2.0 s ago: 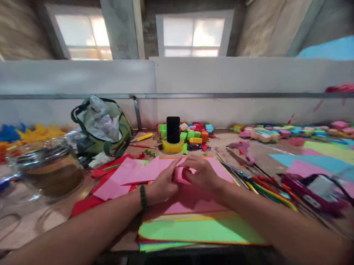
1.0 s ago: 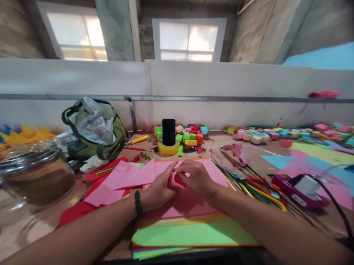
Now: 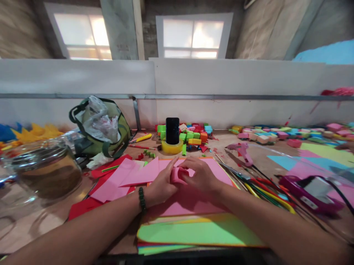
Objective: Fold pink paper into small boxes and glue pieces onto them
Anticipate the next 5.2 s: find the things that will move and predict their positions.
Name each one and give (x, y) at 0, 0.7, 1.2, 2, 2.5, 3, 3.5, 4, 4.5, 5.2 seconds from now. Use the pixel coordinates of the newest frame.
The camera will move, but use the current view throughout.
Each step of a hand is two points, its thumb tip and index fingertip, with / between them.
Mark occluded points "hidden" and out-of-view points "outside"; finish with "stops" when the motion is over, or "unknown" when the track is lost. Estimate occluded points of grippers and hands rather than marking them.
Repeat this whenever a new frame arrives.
left hand: (181, 186)/(179, 154) (187, 191)/(180, 156) (176, 185)/(186, 168) (172, 181)/(181, 167) (170, 182)/(180, 166) (174, 182)/(185, 168) (173, 183)/(185, 166) (173, 184)/(185, 167) (172, 177)/(179, 161) (174, 181)/(182, 166)
right hand: (183, 173)/(179, 173) (185, 170)/(184, 174) (184, 172)/(184, 176) (181, 172)/(187, 178) (180, 172)/(187, 177) (181, 172)/(183, 176) (182, 172)/(182, 177) (183, 171)/(184, 177) (181, 167)/(182, 177) (181, 168)/(179, 174)

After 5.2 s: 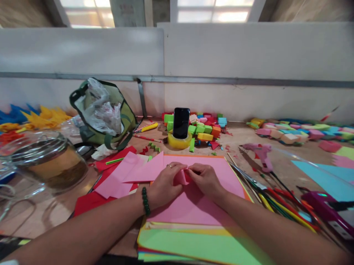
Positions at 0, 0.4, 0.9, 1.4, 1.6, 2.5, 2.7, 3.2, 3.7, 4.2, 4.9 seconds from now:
small pink paper box: (183, 177) (183, 176) (179, 171) (180, 175) (181, 176) (186, 184) (186, 184) (185, 182) stops
left hand: (179, 183)/(189, 168) (182, 184)/(188, 166) (179, 178)/(183, 167) (184, 175)/(187, 174) (187, 181)/(189, 175) (188, 184)/(196, 179) (190, 193)/(196, 185) (192, 205)/(198, 178) (193, 196)/(197, 175) (194, 195)/(199, 172) (194, 196)/(195, 177)
right hand: (188, 170)/(185, 175) (187, 171)/(187, 176) (190, 181)/(183, 173) (185, 181)/(185, 183) (186, 183)/(186, 185) (187, 174)/(183, 178) (187, 173)/(186, 179) (193, 174)/(187, 177) (192, 172)/(186, 174) (193, 173)/(186, 179) (191, 174)/(186, 174)

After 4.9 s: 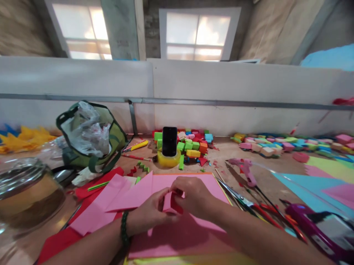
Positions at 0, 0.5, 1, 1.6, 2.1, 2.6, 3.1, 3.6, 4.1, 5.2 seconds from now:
small pink paper box: (173, 203) (171, 200) (166, 186) (167, 190) (194, 174) (212, 187) (215, 185) stops
pink paper sheet folded into a triangle: (136, 194) (136, 194) (136, 194) (136, 194) (136, 194) (136, 194) (141, 187) (192, 219) (193, 227) (189, 228)
left hand: (180, 221)/(182, 199) (179, 214)/(181, 192) (173, 194)/(170, 186) (174, 202)/(170, 180) (169, 194)/(169, 187) (140, 162)/(140, 157) (138, 196)/(143, 198) (189, 221)/(194, 223) (195, 237)/(191, 220) (185, 203)/(183, 183)
right hand: (178, 196)/(173, 196) (176, 194)/(174, 196) (167, 191)/(169, 186) (170, 195)/(171, 198) (198, 176)/(197, 180) (221, 188)/(212, 185) (229, 235)/(219, 227) (237, 235)/(230, 224) (228, 236)/(221, 231) (229, 238)/(222, 234)

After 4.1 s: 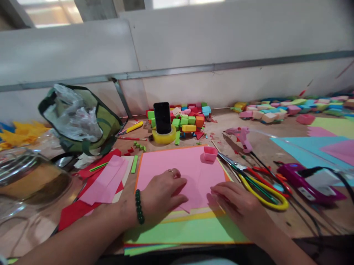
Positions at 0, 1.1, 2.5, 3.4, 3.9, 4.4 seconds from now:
pink paper sheet folded into a triangle: (187, 191) (181, 192) (187, 191) (182, 187) (182, 198) (190, 197)
left hand: (189, 198)/(186, 185) (176, 172)/(176, 155) (188, 221)/(191, 187) (177, 179)/(172, 178) (161, 179)/(166, 169) (175, 191)/(173, 199)
right hand: (218, 195)/(212, 192) (219, 197)/(214, 194) (218, 196)/(213, 196) (199, 229)/(191, 197) (210, 204)/(201, 209) (213, 193)/(208, 197)

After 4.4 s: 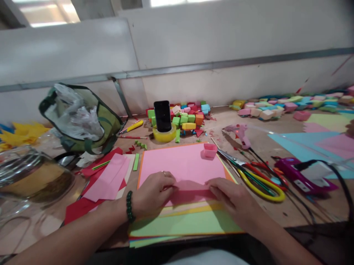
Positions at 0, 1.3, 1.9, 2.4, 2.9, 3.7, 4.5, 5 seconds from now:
pink paper sheet folded into a triangle: (191, 191) (197, 188) (199, 188) (189, 199) (188, 200) (187, 200) (192, 187) (184, 194)
left hand: (176, 186)/(175, 193) (195, 185)/(184, 189) (193, 194)/(182, 195) (194, 184)/(189, 192) (191, 185)/(190, 191) (189, 183)/(190, 189) (180, 186)/(183, 191) (174, 188)/(182, 193)
right hand: (213, 186)/(208, 190) (204, 194)/(204, 170) (206, 185)/(218, 194) (195, 187)/(203, 198) (195, 188)/(204, 200) (194, 187)/(203, 199) (186, 169)/(195, 175) (189, 180)/(186, 184)

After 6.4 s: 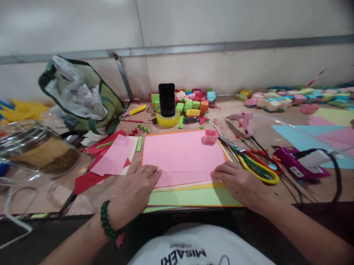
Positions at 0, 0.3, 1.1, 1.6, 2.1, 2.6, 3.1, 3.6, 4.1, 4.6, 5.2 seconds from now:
pink paper sheet folded into a triangle: (185, 175) (186, 176) (189, 174) (188, 163) (189, 173) (194, 175) (189, 198) (185, 187) (182, 175) (204, 156) (205, 158)
left hand: (150, 181)/(162, 174) (147, 182)/(160, 174) (167, 171)/(161, 171) (169, 181)/(165, 191) (178, 187)/(174, 171) (174, 186)/(182, 171) (194, 176)/(193, 181) (184, 167)/(183, 173) (174, 159)/(174, 163) (201, 179)/(194, 162) (189, 176)/(187, 192)
right hand: (222, 176)/(212, 179) (228, 177)/(218, 180) (229, 177)/(219, 178) (215, 170)/(213, 155) (203, 181)/(201, 161) (204, 173)/(205, 169) (202, 181)/(208, 189) (209, 178)/(209, 177) (216, 162)/(218, 145) (202, 167)/(203, 169) (211, 162)/(212, 157)

